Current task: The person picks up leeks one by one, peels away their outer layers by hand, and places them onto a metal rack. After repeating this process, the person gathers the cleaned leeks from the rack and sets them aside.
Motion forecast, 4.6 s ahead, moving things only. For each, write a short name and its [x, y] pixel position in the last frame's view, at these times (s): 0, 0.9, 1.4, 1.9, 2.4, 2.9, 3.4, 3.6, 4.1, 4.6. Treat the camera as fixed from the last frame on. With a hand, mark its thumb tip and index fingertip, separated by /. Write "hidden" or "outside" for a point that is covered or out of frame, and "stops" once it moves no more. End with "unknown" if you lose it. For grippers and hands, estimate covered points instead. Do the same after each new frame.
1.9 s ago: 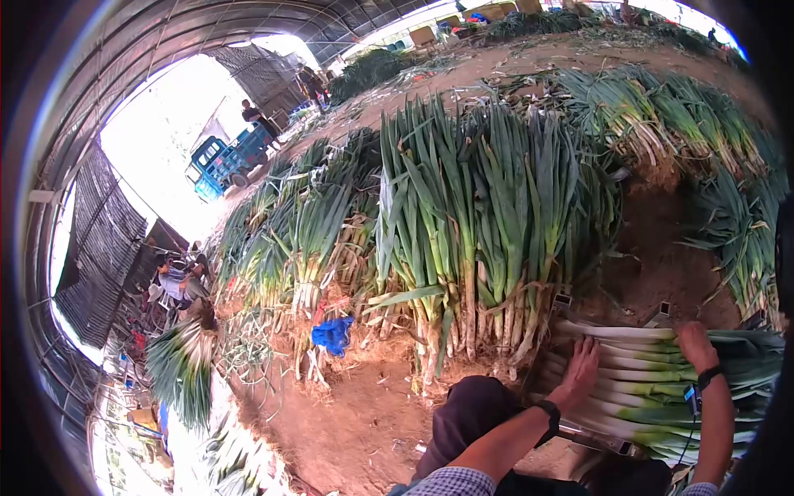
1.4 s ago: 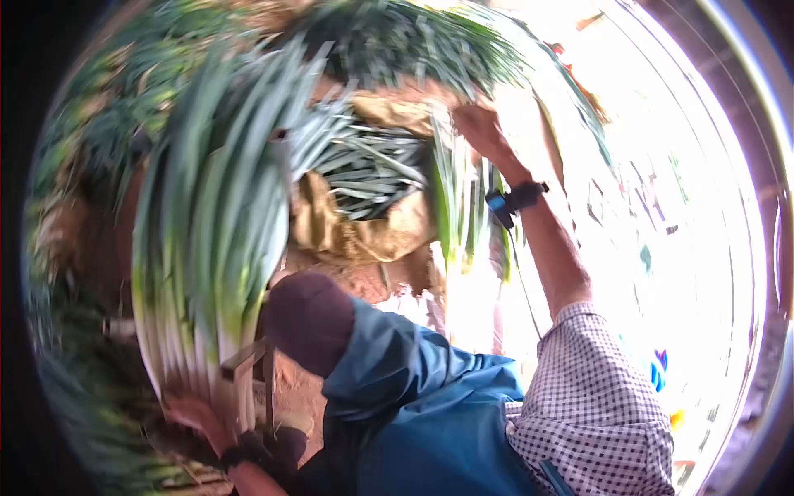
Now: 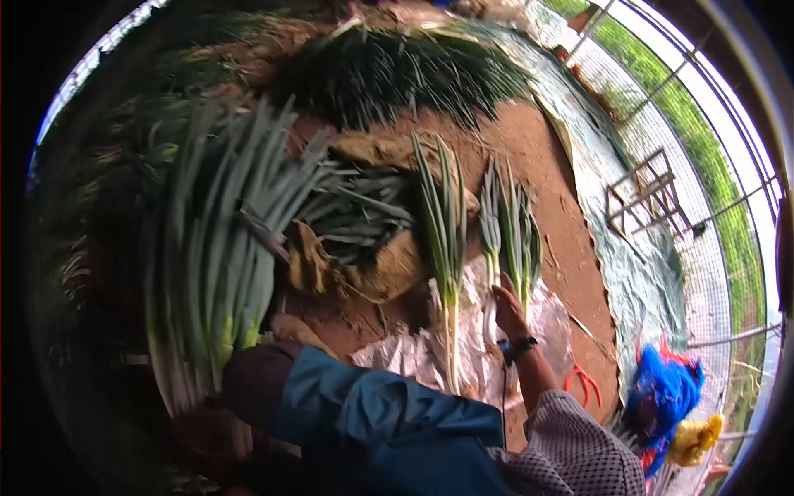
pair of leeks with curved white stalks: [491, 263] [457, 281] [378, 288] [386, 344] [367, 289] [376, 317] [376, 322] [362, 324] [336, 245] [156, 200]
left hand: [204, 421]/[185, 414] [190, 421]/[187, 418] [284, 304]/[264, 269] [278, 259]/[291, 267] [337, 279]/[338, 281] [345, 289]/[346, 283] [324, 287]/[329, 279] [303, 282]/[305, 268] [184, 325]/[178, 293] [174, 404]/[171, 406]
right hand: [497, 295]/[492, 287] [457, 285]/[465, 265] [318, 293]/[318, 273] [389, 354]/[382, 354] [358, 310]/[363, 301] [364, 340]/[364, 343] [350, 328]/[358, 335] [346, 332]/[344, 323] [352, 255]/[337, 230] [136, 216]/[118, 215]

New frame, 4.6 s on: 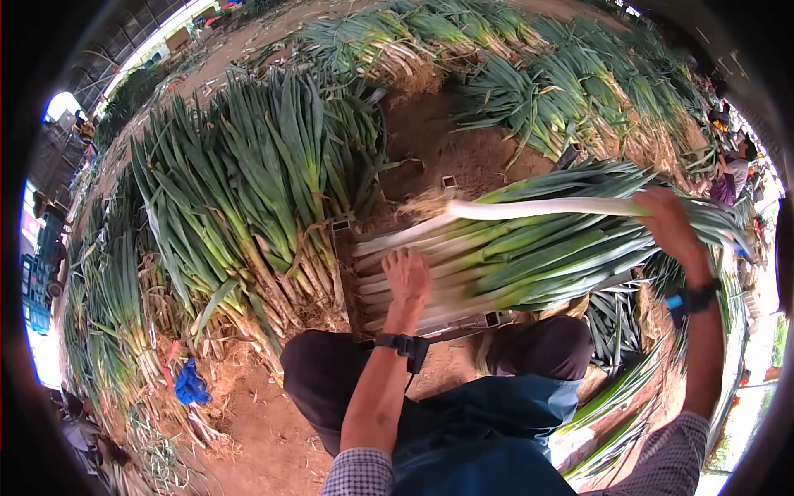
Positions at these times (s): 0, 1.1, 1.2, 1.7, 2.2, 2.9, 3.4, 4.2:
pair of leeks with curved white stalks: [627, 207] [507, 222] [507, 223] [504, 227] [505, 227] [499, 216] stops
left hand: [424, 255]/[415, 250] [420, 272]/[414, 271] [421, 270]/[414, 270] [420, 264]/[407, 264] [427, 263]/[406, 253] [416, 262]/[401, 257] [412, 255]/[403, 255] [439, 254]/[434, 249]
right hand: [643, 218]/[638, 196] [493, 237]/[485, 224] [493, 238]/[485, 225] [490, 242]/[489, 226] [504, 234]/[504, 227] [517, 221]/[516, 204] [517, 232]/[517, 222] [586, 177]/[579, 174]

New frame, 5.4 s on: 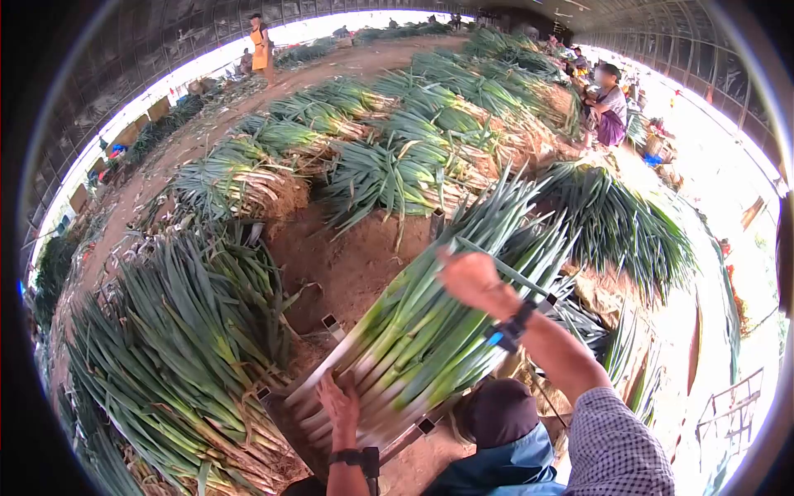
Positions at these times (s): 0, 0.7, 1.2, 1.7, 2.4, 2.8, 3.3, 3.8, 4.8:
thick peeled leek with long leaves: hidden hidden hidden hidden hidden hidden [587, 428] [583, 433] [710, 294]
left hand: [351, 378]/[335, 370] [349, 378]/[330, 368] [350, 379]/[329, 368] [352, 377]/[331, 367] [351, 375]/[333, 369] [343, 380]/[324, 373] [324, 366]/[313, 359] [320, 367]/[309, 358] [351, 380]/[341, 374]
right hand: [442, 278]/[450, 261] [406, 312]/[413, 302] [416, 306]/[427, 301] [420, 297]/[439, 292] [461, 259]/[474, 260] [482, 237]/[490, 230] [636, 439]/[636, 443] [559, 452]/[569, 455] [702, 297]/[696, 289]

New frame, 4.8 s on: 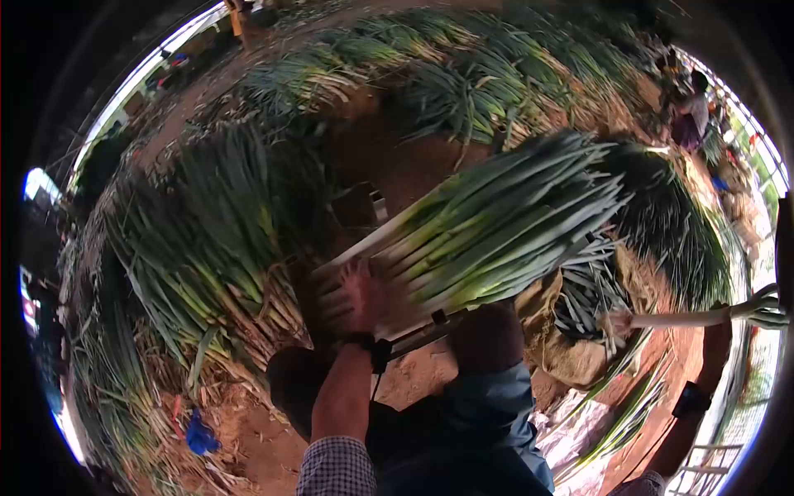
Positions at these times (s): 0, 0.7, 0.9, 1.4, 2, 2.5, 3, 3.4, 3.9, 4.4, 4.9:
thick peeled leek with long leaves: [734, 314] [434, 206] [426, 217] [406, 229] [425, 218] [436, 217] [428, 220] [430, 223] [430, 223] [430, 223] hidden
left hand: [380, 263]/[372, 256] [371, 276]/[369, 272] [372, 282]/[368, 273] [370, 278]/[357, 266] [371, 261]/[361, 258] [371, 260]/[361, 264] [366, 261]/[356, 256] [365, 263]/[355, 254] [362, 261]/[358, 259] [387, 256]/[386, 242] [387, 266]/[383, 252]
right hand: [727, 310]/[724, 300] [408, 210]/[409, 213] [398, 238]/[398, 230] [393, 232]/[398, 237] [407, 224]/[415, 230] [434, 227]/[440, 212] [433, 223]/[440, 212] [444, 226]/[448, 216] [439, 220]/[438, 208] [444, 219]/[438, 204] [561, 228]/[557, 216]

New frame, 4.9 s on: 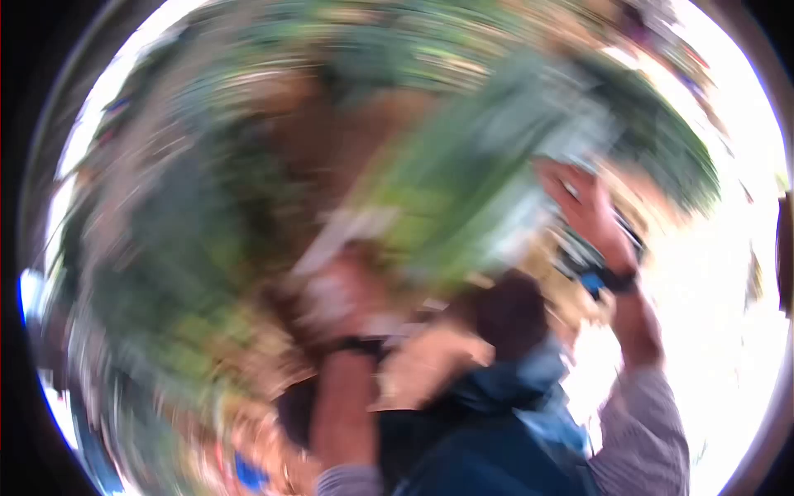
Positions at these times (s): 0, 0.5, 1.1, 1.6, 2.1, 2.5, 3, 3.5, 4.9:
slender peeled leek: hidden [612, 337] [625, 352] [738, 254] [458, 123] [382, 201] [392, 188] [390, 194] [395, 178]
left hand: [364, 266]/[356, 252] [355, 253]/[351, 236] [356, 255]/[353, 239] [359, 262]/[352, 248] [357, 262]/[350, 257] [358, 261]/[348, 256] [358, 263]/[348, 257] [361, 259]/[354, 256] [358, 256]/[344, 256]
right hand: [552, 190]/[545, 176] [609, 406]/[604, 409] [619, 363]/[614, 361] [731, 257]/[729, 243] [435, 131]/[432, 134] [363, 245]/[369, 239] [404, 191]/[392, 182] [405, 185]/[402, 178] [414, 179]/[444, 171]

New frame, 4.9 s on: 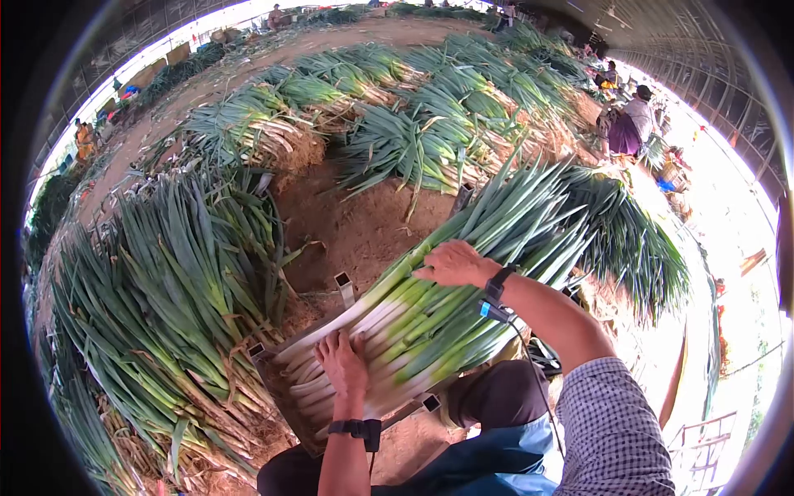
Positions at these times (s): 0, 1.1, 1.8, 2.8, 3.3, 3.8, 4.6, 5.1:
left hand: [359, 336]/[346, 333] [313, 337]/[305, 329] [309, 355]/[297, 336] [316, 356]/[306, 348] [319, 364]/[300, 359] [314, 360]/[306, 349] [326, 367]/[301, 359] [371, 355]/[351, 339]
right hand: [423, 274]/[448, 270] [464, 255]/[464, 252] [454, 257]/[462, 253] [439, 281]/[443, 274] [434, 283]/[438, 272] [434, 280]/[439, 268] [436, 277]/[433, 259] [420, 324]/[414, 308]

